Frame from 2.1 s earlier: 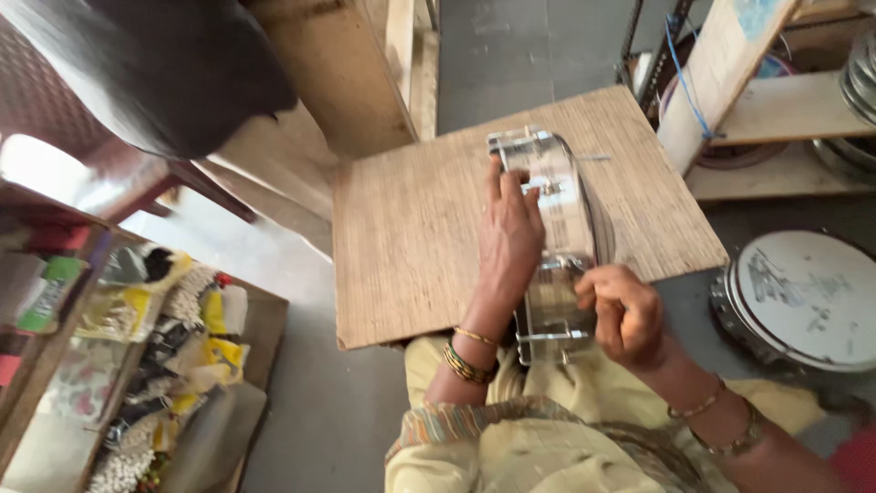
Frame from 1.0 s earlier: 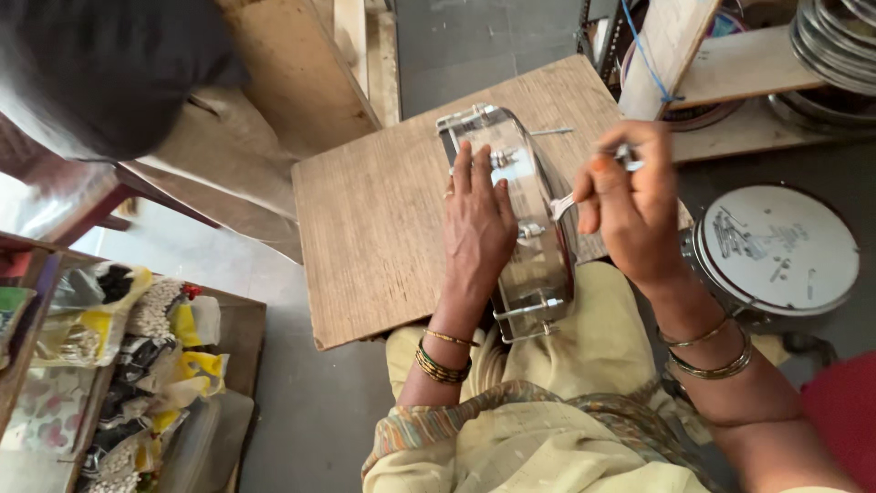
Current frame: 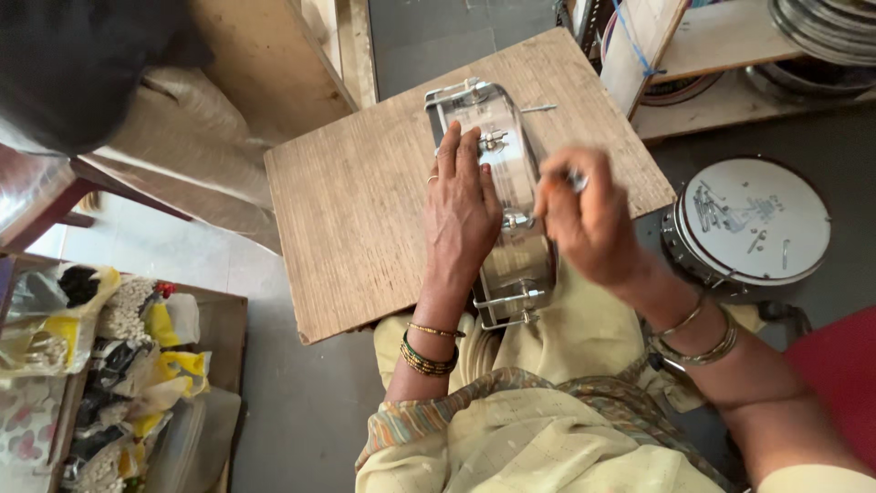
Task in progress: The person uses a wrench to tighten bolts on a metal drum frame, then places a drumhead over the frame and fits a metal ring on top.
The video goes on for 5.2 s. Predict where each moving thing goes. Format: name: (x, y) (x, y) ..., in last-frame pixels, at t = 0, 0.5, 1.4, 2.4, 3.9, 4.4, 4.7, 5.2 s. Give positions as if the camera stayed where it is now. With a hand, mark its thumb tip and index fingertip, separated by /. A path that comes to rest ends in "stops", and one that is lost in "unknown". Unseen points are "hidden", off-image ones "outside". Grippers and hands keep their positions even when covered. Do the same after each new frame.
chrome metal drum: (498, 205) (506, 207) (505, 208) (501, 206) (515, 215) (512, 212) (509, 208) (506, 203)
steel open-ended wrench: (558, 192) (522, 159) (539, 163) (566, 183) (589, 200) (571, 242) (560, 239) (553, 168)
left hand: (483, 164)/(471, 128) (494, 174)/(480, 130) (486, 173)/(471, 132) (485, 173)/(475, 132) (503, 177)/(487, 136) (496, 172)/(484, 134) (497, 169)/(483, 128) (498, 163)/(480, 122)
right hand: (550, 178)/(550, 162) (510, 144)/(508, 136) (530, 143)/(528, 130) (558, 171)/(561, 155) (581, 184)/(586, 170) (580, 248)/(592, 248) (566, 253)/(574, 257) (544, 159)/(545, 144)

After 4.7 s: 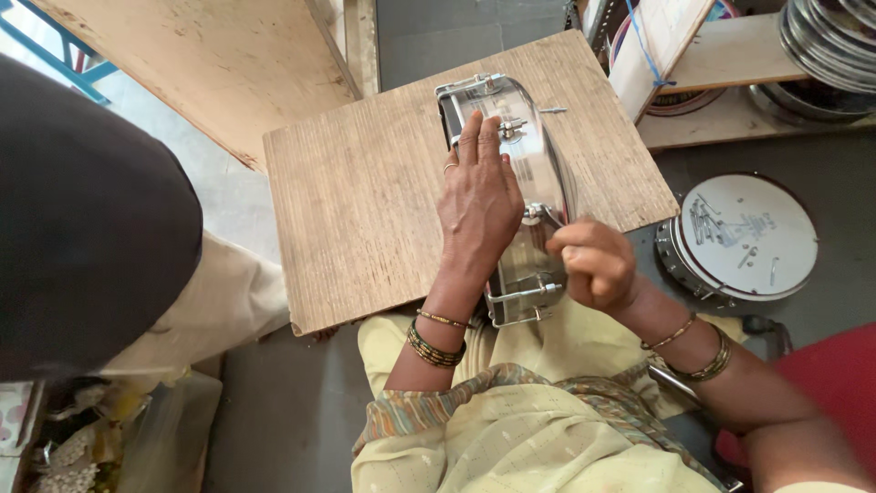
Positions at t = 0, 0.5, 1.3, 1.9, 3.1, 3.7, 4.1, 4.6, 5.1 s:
chrome metal drum: (512, 200) (509, 194) (519, 190) (506, 191) (530, 198) (515, 210) stops
steel open-ended wrench: (564, 233) (560, 161) (578, 190) (561, 216) (633, 171) (558, 193) (576, 210) (576, 146) (590, 136)
left hand: (503, 160)/(491, 117) (504, 154)/(488, 111) (511, 154)/(507, 109) (495, 151)/(487, 110) (520, 185)/(545, 143) (500, 229)/(520, 179) (492, 237)/(513, 182) (496, 234)/(520, 185) (495, 232)/(516, 176)
right hand: (569, 248)/(577, 252) (552, 151)/(554, 136) (572, 175)/(576, 162) (562, 210)/(570, 201) (643, 139)/(646, 126) (553, 183)/(563, 176) (581, 207)/(591, 202) (568, 123)/(569, 119) (591, 105)/(594, 95)

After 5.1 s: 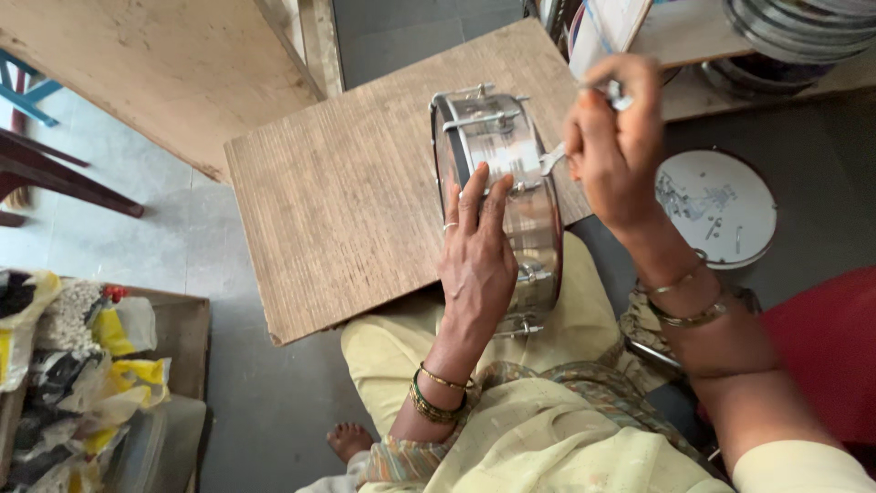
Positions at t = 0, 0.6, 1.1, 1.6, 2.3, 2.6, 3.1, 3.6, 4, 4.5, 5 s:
chrome metal drum: (501, 211) (504, 209) (503, 205) (506, 202) (510, 220) (513, 223) (503, 219) (509, 220) (513, 216) (515, 222) (522, 229)
steel open-ended wrench: (580, 131) (536, 135) (561, 146) (561, 196) (550, 146) (602, 115) (556, 111) (550, 105) (563, 100) (554, 104) (536, 101)
left hand: (489, 232)/(507, 175) (487, 237)/(507, 177) (498, 237)/(520, 186) (494, 234)/(514, 179) (487, 244)/(506, 187) (486, 249)/(505, 198) (489, 248)/(508, 201) (512, 271)/(539, 222) (508, 263)/(534, 215) (503, 265)/(530, 219) (495, 262)/(518, 212)
right hand: (580, 100)/(582, 89) (526, 102)/(525, 91) (553, 111)/(547, 94) (564, 191)/(571, 181) (541, 116)/(537, 103) (613, 81)/(618, 79) (550, 86)/(551, 80) (535, 65)/(529, 59) (565, 56)/(565, 38) (546, 67)/(547, 50) (536, 54)/(529, 49)

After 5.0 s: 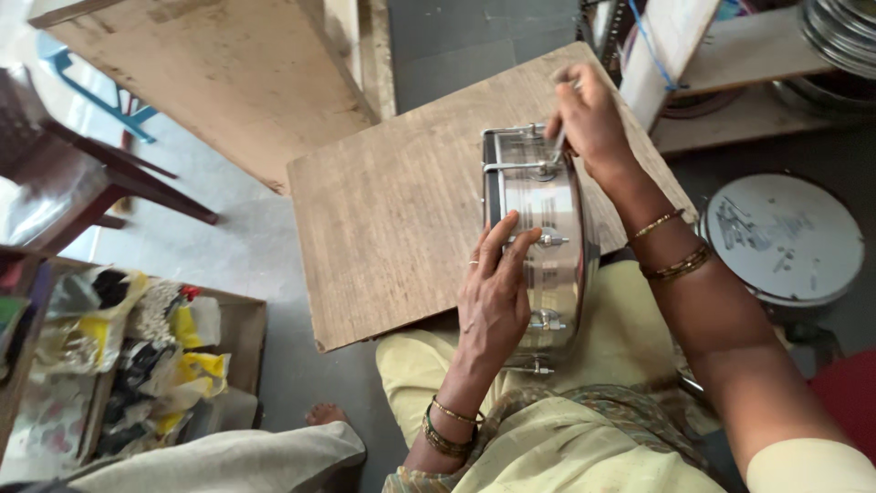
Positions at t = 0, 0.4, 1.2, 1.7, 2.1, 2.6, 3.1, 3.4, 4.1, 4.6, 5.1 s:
chrome metal drum: (539, 246) (531, 252) (521, 252) (518, 246) (529, 239) (511, 213) (502, 225) (505, 221) (504, 227) (499, 219) (492, 215)
steel open-ended wrench: (564, 126) (601, 142) (529, 227) (508, 216) (536, 228) (536, 253) (549, 265) (539, 271) (600, 260) (601, 211) (529, 222)
left hand: (513, 276)/(535, 230) (500, 274)/(517, 225) (495, 320)/(459, 279) (496, 330)/(536, 331) (496, 323)/(536, 323) (496, 288)/(531, 277) (419, 248)/(406, 230) (511, 205)/(470, 168) (491, 213)/(488, 188) (489, 220)/(484, 196) (491, 226)/(486, 200)
right hand: (564, 83)/(558, 78) (582, 127)/(566, 120) (516, 237)/(515, 213) (498, 223)/(510, 212) (531, 241)/(524, 208) (533, 257)/(517, 232) (535, 271)/(521, 250) (526, 274)/(520, 254) (582, 244)/(584, 243) (603, 177)/(615, 158) (520, 228)/(533, 221)

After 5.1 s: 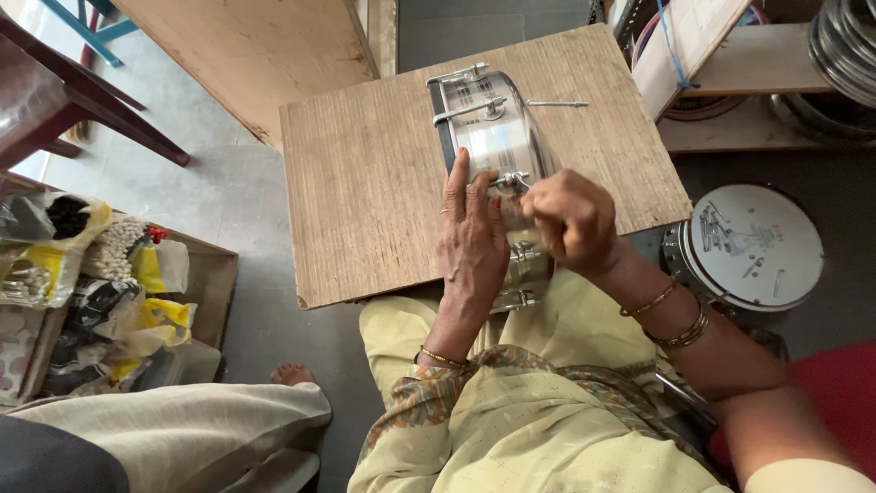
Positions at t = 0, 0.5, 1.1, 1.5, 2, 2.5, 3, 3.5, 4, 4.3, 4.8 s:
chrome metal drum: (495, 189) (500, 187) (493, 187) (503, 187) (498, 187) (511, 195) (513, 197) (515, 196) (521, 189) (531, 191) (542, 204)
steel open-ended wrench: (539, 197) (540, 135) (530, 188) (535, 131) (535, 185) (547, 147) (571, 178) (578, 126) (577, 168) (564, 146) (566, 153)
left hand: (493, 200)/(492, 173) (497, 201)/(499, 173) (489, 202)/(489, 169) (497, 205)/(503, 173) (489, 202)/(493, 170) (509, 217)/(521, 185) (510, 218)/(518, 186) (505, 210)/(519, 177) (512, 208)/(528, 176) (510, 221)/(537, 184) (511, 158)/(515, 130)
right hand: (527, 203)/(544, 197) (534, 86)/(538, 80) (519, 199)/(530, 194) (524, 92)/(526, 90) (524, 183)/(534, 171) (531, 107)/(530, 103) (560, 156)/(573, 148) (574, 90)/(579, 76) (564, 158)/(573, 144) (554, 110)/(552, 107) (545, 125)/(544, 123)

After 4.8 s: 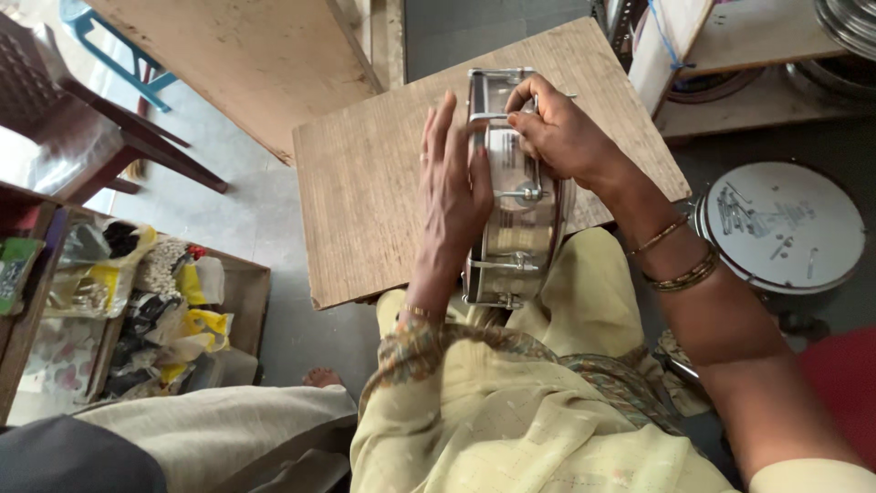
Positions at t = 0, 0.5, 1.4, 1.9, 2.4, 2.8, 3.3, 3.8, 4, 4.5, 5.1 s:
chrome metal drum: (515, 189) (515, 198) (479, 216) (482, 213) (483, 217) (487, 207) (496, 206) stops
steel open-ended wrench: (534, 140) (541, 145) (545, 158) (519, 154) (550, 137) (512, 132) (521, 145) (532, 184) (538, 139) (553, 144) (522, 122)
left hand: (481, 149)/(481, 122) (506, 135)/(510, 114) (448, 207)/(453, 184) (463, 215)/(467, 188) (458, 210)/(464, 183) (469, 214)/(477, 184) (474, 216)/(485, 193) (472, 211)/(437, 161) (483, 217)/(438, 168) (481, 203)/(465, 153) (479, 202)/(480, 166)
right hand: (511, 116)/(510, 114) (533, 128)/(529, 124) (542, 141)/(554, 129) (506, 137)/(510, 123) (547, 105)/(552, 98) (493, 100)/(493, 92) (500, 101)/(499, 99) (524, 169)/(528, 159) (529, 114)/(529, 105) (541, 115)/(546, 103) (500, 80)/(501, 71)

